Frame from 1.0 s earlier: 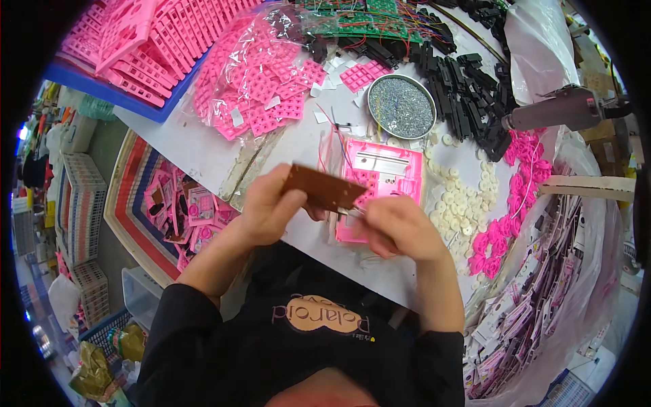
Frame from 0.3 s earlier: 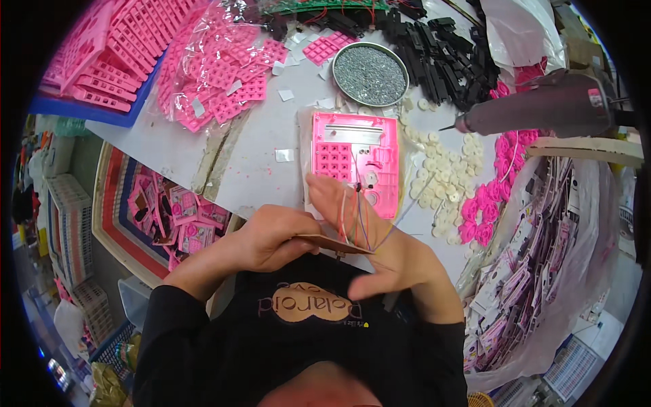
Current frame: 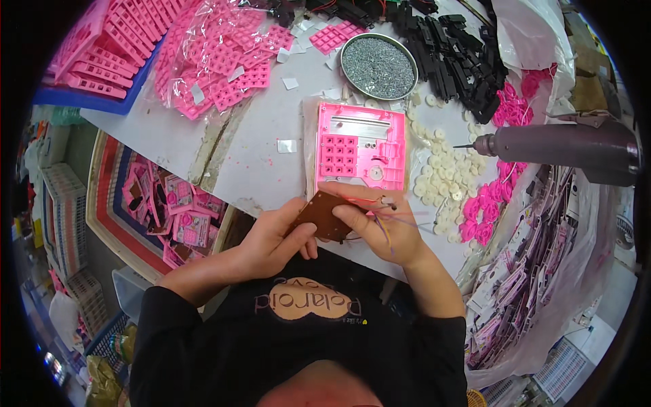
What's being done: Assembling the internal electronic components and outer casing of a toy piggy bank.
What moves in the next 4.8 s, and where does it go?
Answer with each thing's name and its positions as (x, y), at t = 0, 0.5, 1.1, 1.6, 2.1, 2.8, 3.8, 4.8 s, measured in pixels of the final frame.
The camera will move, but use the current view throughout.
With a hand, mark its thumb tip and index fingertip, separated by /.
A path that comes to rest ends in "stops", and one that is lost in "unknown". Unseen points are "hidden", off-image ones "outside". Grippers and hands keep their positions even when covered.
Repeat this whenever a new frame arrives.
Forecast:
brown circuit board with wires: (325, 216) (350, 158) (343, 154) stops
gray electric screwdriver: (559, 147) (559, 147) (559, 147) (559, 147) (559, 147) (524, 103) (500, 203) (476, 180)
left hand: (311, 234)/(321, 214) (298, 256)/(309, 213) (328, 215)/(332, 179) (361, 82)/(359, 75) (388, 58)/(376, 49) (387, 59)/(379, 51) (333, 185)/(331, 182) (346, 178)/(350, 171)
right hand: (340, 215)/(325, 189) (352, 147)/(341, 134) (365, 145)/(371, 113) (334, 200)/(342, 163) (390, 206)/(393, 165) (486, 82)/(480, 58) (453, 191)/(457, 155) (430, 205)/(431, 149)

